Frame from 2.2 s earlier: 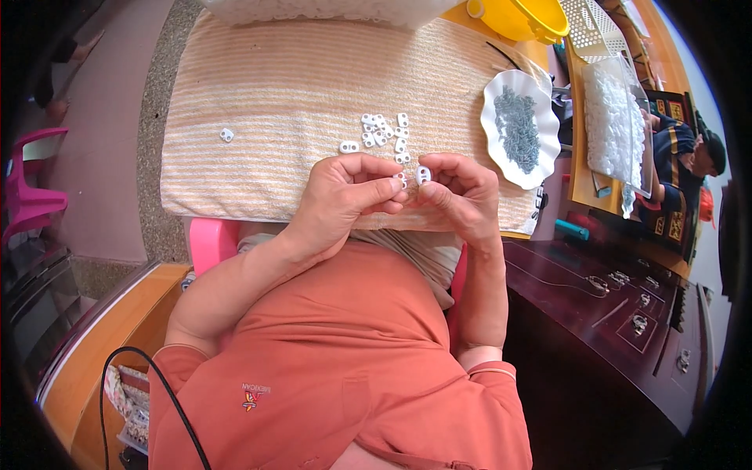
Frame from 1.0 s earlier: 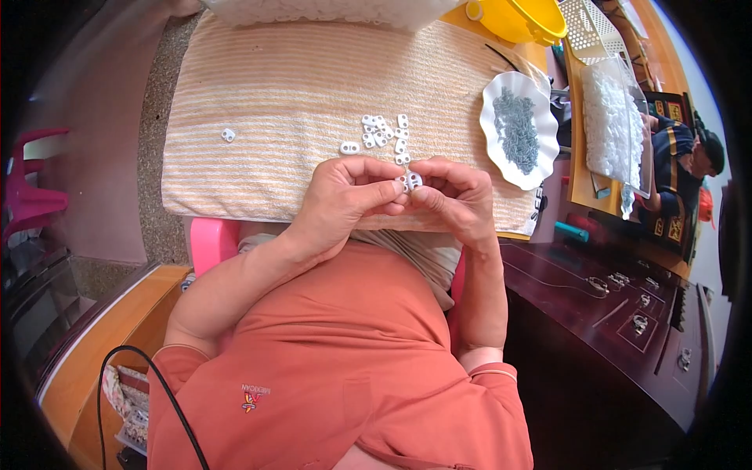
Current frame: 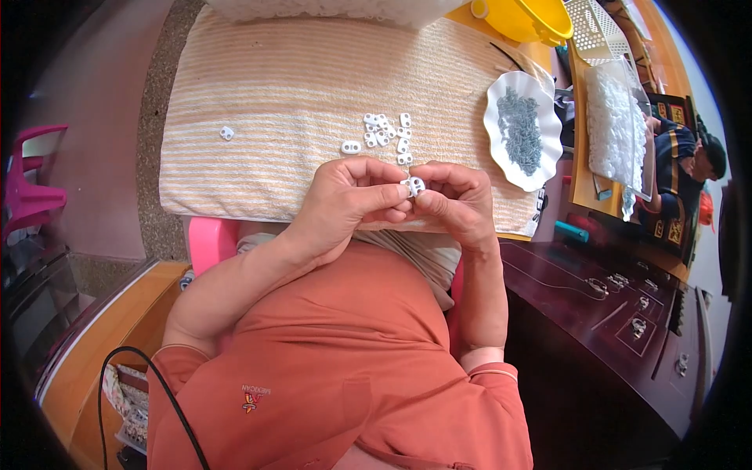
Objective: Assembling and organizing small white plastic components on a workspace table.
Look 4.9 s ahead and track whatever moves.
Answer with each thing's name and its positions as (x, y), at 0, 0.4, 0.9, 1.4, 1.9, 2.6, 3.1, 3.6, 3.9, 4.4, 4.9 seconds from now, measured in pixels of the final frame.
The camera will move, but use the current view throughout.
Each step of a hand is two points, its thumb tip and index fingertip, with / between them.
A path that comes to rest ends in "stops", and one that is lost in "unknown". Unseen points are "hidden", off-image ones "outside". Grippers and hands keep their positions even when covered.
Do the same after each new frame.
white oval cord lock housing: (417, 186) (419, 186) (419, 187) (420, 194) (418, 198) (452, 168) hidden hidden hidden hidden hidden
left hand: (399, 188)/(404, 179) (401, 189)/(404, 180) (403, 191)/(406, 184) (408, 199)/(401, 196) (411, 201)/(404, 198) (403, 182)/(404, 187) (408, 191)/(406, 196) (411, 187)/(407, 189) (394, 168)/(391, 170) (388, 158)/(385, 161) (386, 160)/(396, 158)
right hand: (420, 195)/(411, 170) (421, 197)/(414, 172) (422, 202)/(416, 175) (419, 208)/(414, 181) (416, 210)/(411, 186) (450, 171)/(451, 163) (538, 83)/(535, 82) (464, 109)/(462, 94) (427, 135)/(423, 115) (411, 125)/(412, 113) (402, 175)/(403, 159)

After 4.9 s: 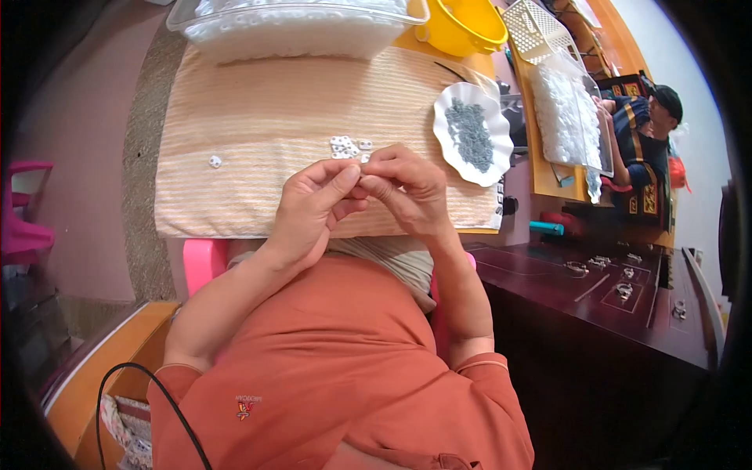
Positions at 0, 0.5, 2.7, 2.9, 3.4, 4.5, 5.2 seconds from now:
left hand: (352, 171)/(361, 169) (367, 187)/(366, 179) (374, 198)/(375, 192) (378, 197)/(378, 191) (377, 201)/(373, 198) (374, 198)/(369, 195) (368, 190)/(372, 186)
right hand: (368, 184)/(366, 170) (462, 156)/(465, 140) (438, 170)/(439, 168) (403, 195)/(403, 189) (389, 210)/(390, 202) (401, 202)/(398, 185) (389, 193)/(387, 190)

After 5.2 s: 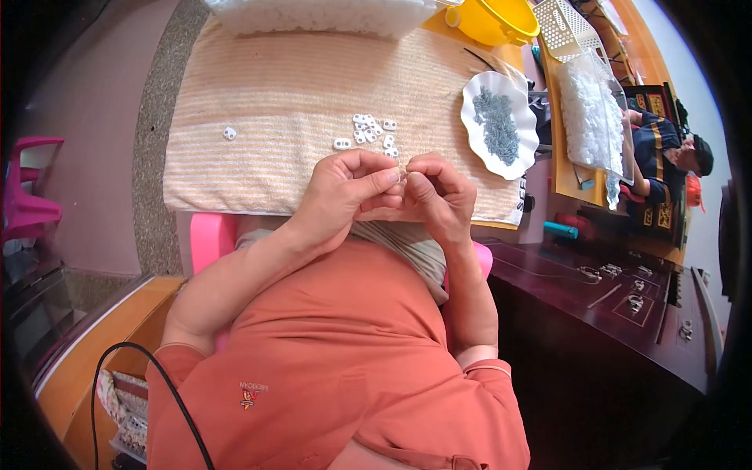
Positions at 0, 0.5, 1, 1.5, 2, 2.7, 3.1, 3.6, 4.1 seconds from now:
small white two-hole plastic insert: (402, 172) (398, 175) (397, 176) (400, 178) (401, 180) (401, 176) (383, 147) (333, 107) (347, 122)
left hand: (389, 172)/(393, 168) (390, 175)/(397, 166) (390, 176)/(397, 169) (393, 180)/(400, 174) (394, 182)/(401, 174) (394, 180)/(399, 172) (372, 151)/(379, 141) (322, 112)/(327, 101) (339, 126)/(344, 115)
right hand: (411, 177)/(409, 174) (410, 179)/(407, 176) (405, 182)/(403, 180) (409, 181)/(404, 179) (410, 180)/(403, 183) (412, 178)/(409, 174) (407, 148)/(405, 147) (352, 150)/(359, 149) (399, 148)/(396, 128)

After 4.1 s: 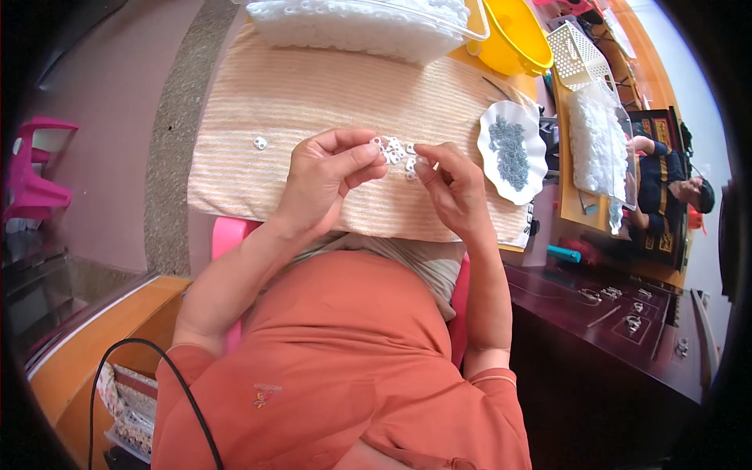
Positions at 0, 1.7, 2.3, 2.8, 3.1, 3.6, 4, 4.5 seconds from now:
small white two-hole plastic insert: (377, 143) (404, 185) (404, 190) (405, 194) (406, 193) (411, 196) hidden hidden
white oval cord lock housing: hidden (417, 182) (413, 188) (413, 192) (415, 191) (419, 194) (421, 200) (420, 200)
left hand: (370, 146)/(374, 136) (396, 185)/(402, 178) (398, 190)/(402, 183) (398, 194)/(401, 187) (399, 194)/(402, 187) (406, 196)/(406, 193) (410, 202)/(408, 202) (410, 203)/(406, 202)
right hand: (420, 170)/(419, 152) (417, 196)/(416, 172) (414, 202)/(412, 179) (412, 206)/(410, 181) (413, 205)/(411, 182) (420, 209)/(418, 184) (419, 215)/(417, 191) (418, 217)/(415, 196)

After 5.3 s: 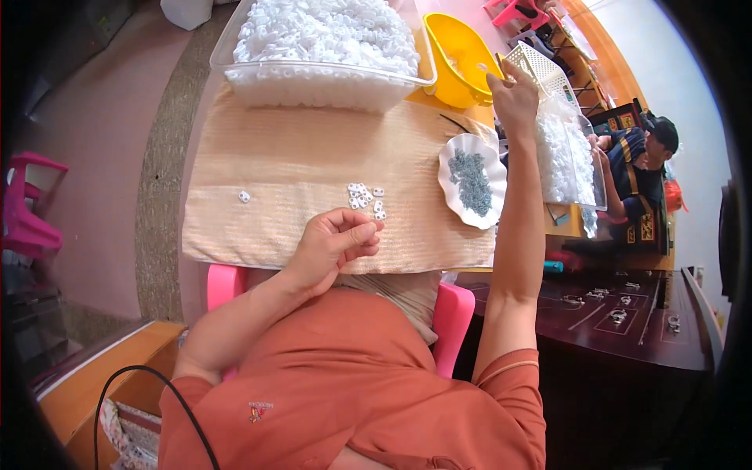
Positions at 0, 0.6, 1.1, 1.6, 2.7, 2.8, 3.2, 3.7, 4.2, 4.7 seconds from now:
small cluster of white plastic parts: (362, 196) (362, 196) (362, 196) (359, 192) (337, 194) (328, 193) (285, 189) (244, 192) stops
left hand: (369, 225)/(370, 225) (336, 194)/(337, 192) (324, 187)/(325, 185) (380, 262)/(377, 255) (385, 267)/(383, 258) (385, 266)/(383, 258) (388, 265)/(385, 258) (393, 263)/(394, 253) (391, 268)/(382, 262) (387, 272)/(382, 265)
right hand: (491, 72)/(500, 65) (388, 207)/(390, 195) (379, 209)/(378, 197) (373, 208)/(370, 179) (344, 208)/(339, 183) (336, 206)/(330, 182) (295, 200)/(291, 179) (254, 197)/(250, 179) (313, 42)/(316, 29) (273, 57)/(251, 29)

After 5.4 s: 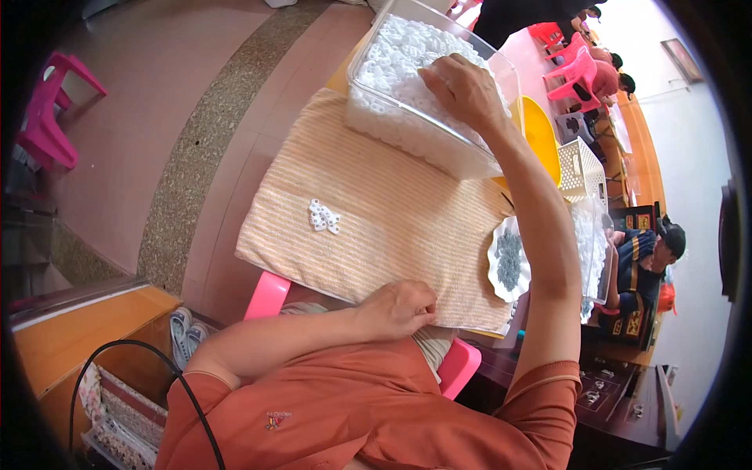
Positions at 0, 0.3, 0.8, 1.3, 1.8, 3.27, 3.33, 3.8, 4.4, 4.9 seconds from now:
handful of white plastic parts: hidden hidden (445, 178) (424, 226) (429, 233) (432, 241) stops
left hand: (431, 318)/(425, 311) (431, 315)/(426, 309) (429, 283)/(427, 275) (425, 287)/(422, 282) (421, 286)/(421, 278) (422, 284)/(422, 277) (422, 284)/(422, 277) (423, 266)/(424, 259) (401, 235)/(410, 233) (399, 232)/(405, 230)
right hand: (425, 73)/(432, 71) (444, 72)/(455, 79) (442, 178)/(451, 176) (418, 236)/(425, 218) (431, 257)/(436, 237) (438, 214)/(438, 209) (438, 214)/(439, 209) (439, 232)/(440, 225) (431, 222)/(423, 212) (436, 221)/(435, 213)

